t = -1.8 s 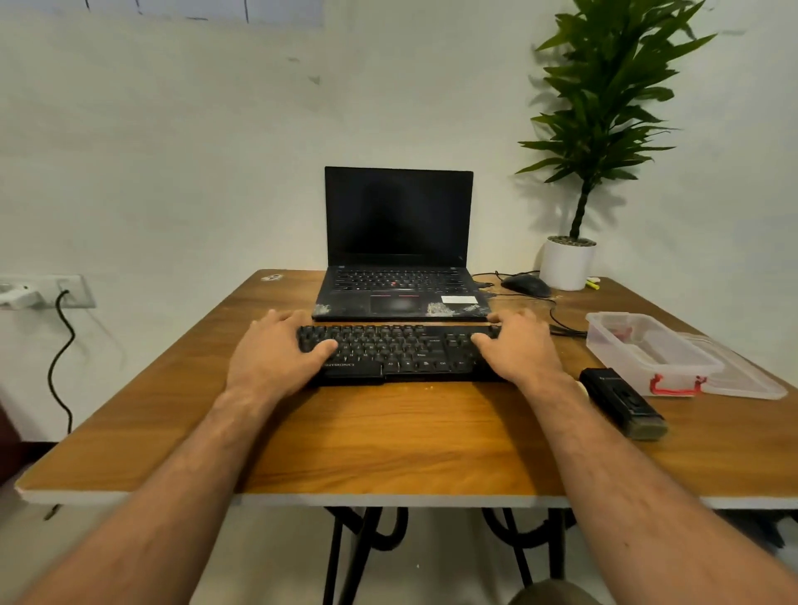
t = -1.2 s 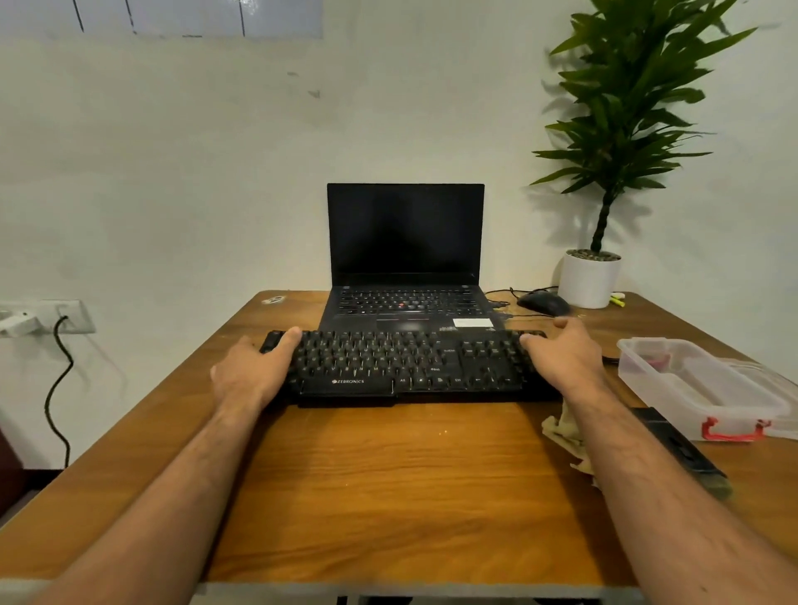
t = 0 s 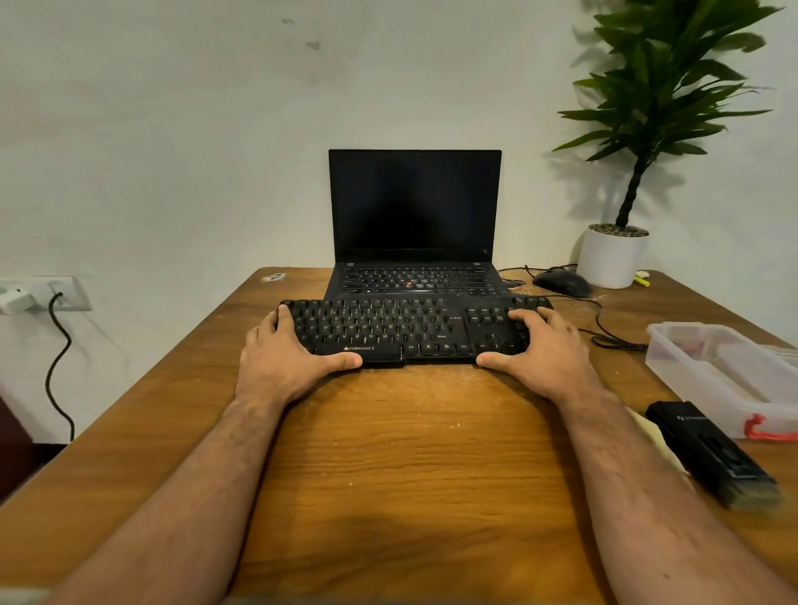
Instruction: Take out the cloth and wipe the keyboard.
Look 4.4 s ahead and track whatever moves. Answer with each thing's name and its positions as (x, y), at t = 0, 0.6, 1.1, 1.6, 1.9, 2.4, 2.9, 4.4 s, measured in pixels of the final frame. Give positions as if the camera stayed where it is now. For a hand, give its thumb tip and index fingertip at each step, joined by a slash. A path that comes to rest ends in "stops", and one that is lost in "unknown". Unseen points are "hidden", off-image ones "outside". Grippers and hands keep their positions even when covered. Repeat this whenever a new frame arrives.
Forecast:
yellow cleaning cloth: (653, 437) (644, 473) (667, 477) (585, 435) (556, 426) (558, 379) (570, 394) (668, 377)
left hand: (362, 357)/(280, 302) (442, 389)/(377, 318) (573, 412)/(541, 362) (520, 366)/(523, 362) (499, 367)/(520, 371) (520, 324)/(535, 320) (516, 312)/(524, 322) (570, 353)/(570, 318)
right hand: (476, 356)/(513, 308) (577, 378)/(578, 368) (579, 380)/(565, 377) (579, 332)/(544, 344) (580, 380)/(547, 359) (574, 355)/(541, 341) (537, 358)/(540, 368) (628, 382)/(612, 323)

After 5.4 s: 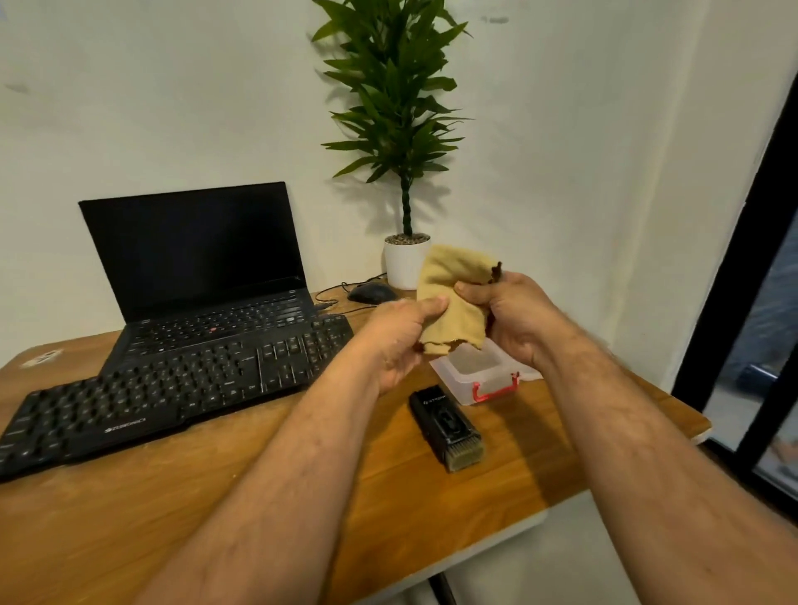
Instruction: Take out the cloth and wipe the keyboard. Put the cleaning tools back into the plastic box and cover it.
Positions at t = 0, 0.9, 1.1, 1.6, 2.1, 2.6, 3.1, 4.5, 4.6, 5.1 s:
yellow cleaning cloth: (455, 299) (454, 351) (456, 358) (461, 368) (461, 368) (461, 368) hidden hidden hidden hidden
black cleaning brush: (445, 427) (445, 427) (445, 427) (420, 410) (451, 320) (456, 346) (464, 347) stops
clear plastic lid: (524, 368) (524, 368) (524, 368) (524, 368) (524, 368) (524, 368) (530, 339) (458, 340) stops
left hand: (448, 301)/(451, 307) (448, 331)/(441, 319) (416, 335)/(398, 288) (375, 396)/(366, 344) (411, 391)/(407, 324) (440, 372)/(453, 327) (452, 379)/(452, 343) (456, 380)/(440, 323) (454, 377)/(432, 322) (429, 335)/(425, 321)
right hand: (453, 295)/(448, 282) (462, 352)/(464, 346) (453, 334)/(458, 328) (417, 421)/(422, 389) (444, 330)/(459, 307) (459, 345)/(463, 334) (527, 382)/(519, 368) (490, 333)/(509, 339) (499, 336)/(513, 341) (498, 332)/(503, 331)

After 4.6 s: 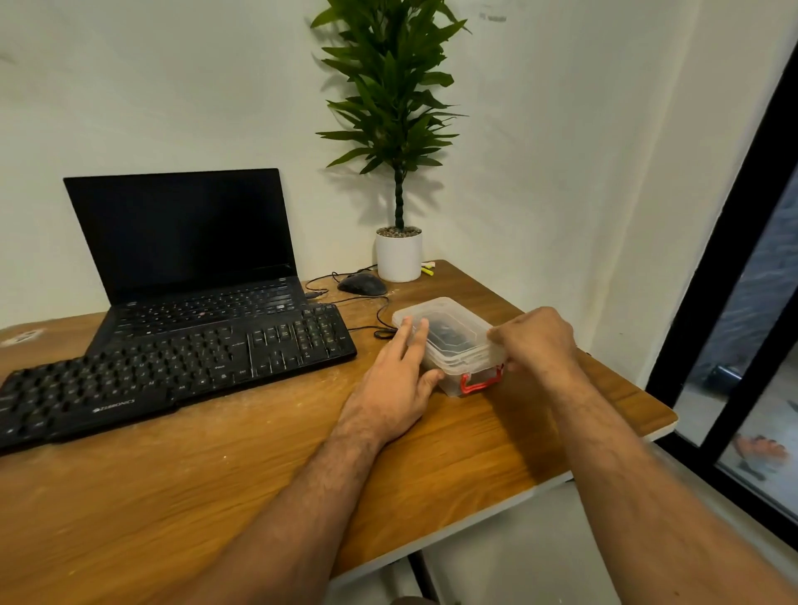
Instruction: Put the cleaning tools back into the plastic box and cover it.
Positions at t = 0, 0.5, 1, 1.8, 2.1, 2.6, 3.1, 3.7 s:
clear plastic lid: (448, 331) (451, 333) (455, 330) (459, 333) (458, 334) (459, 332) (457, 333) (467, 338)
left hand: (441, 368)/(422, 313) (419, 326)/(415, 312) (413, 311)/(407, 317) (431, 306)/(422, 331) (432, 307)/(423, 316) (454, 325)/(420, 307) (452, 327)/(425, 312) (369, 303)/(338, 285)
right hand: (485, 329)/(499, 334) (484, 326)/(489, 325) (480, 320)/(497, 317) (478, 334)/(482, 324) (476, 332)/(487, 334) (479, 333)/(487, 351) (479, 363)/(475, 352) (397, 330)/(402, 305)

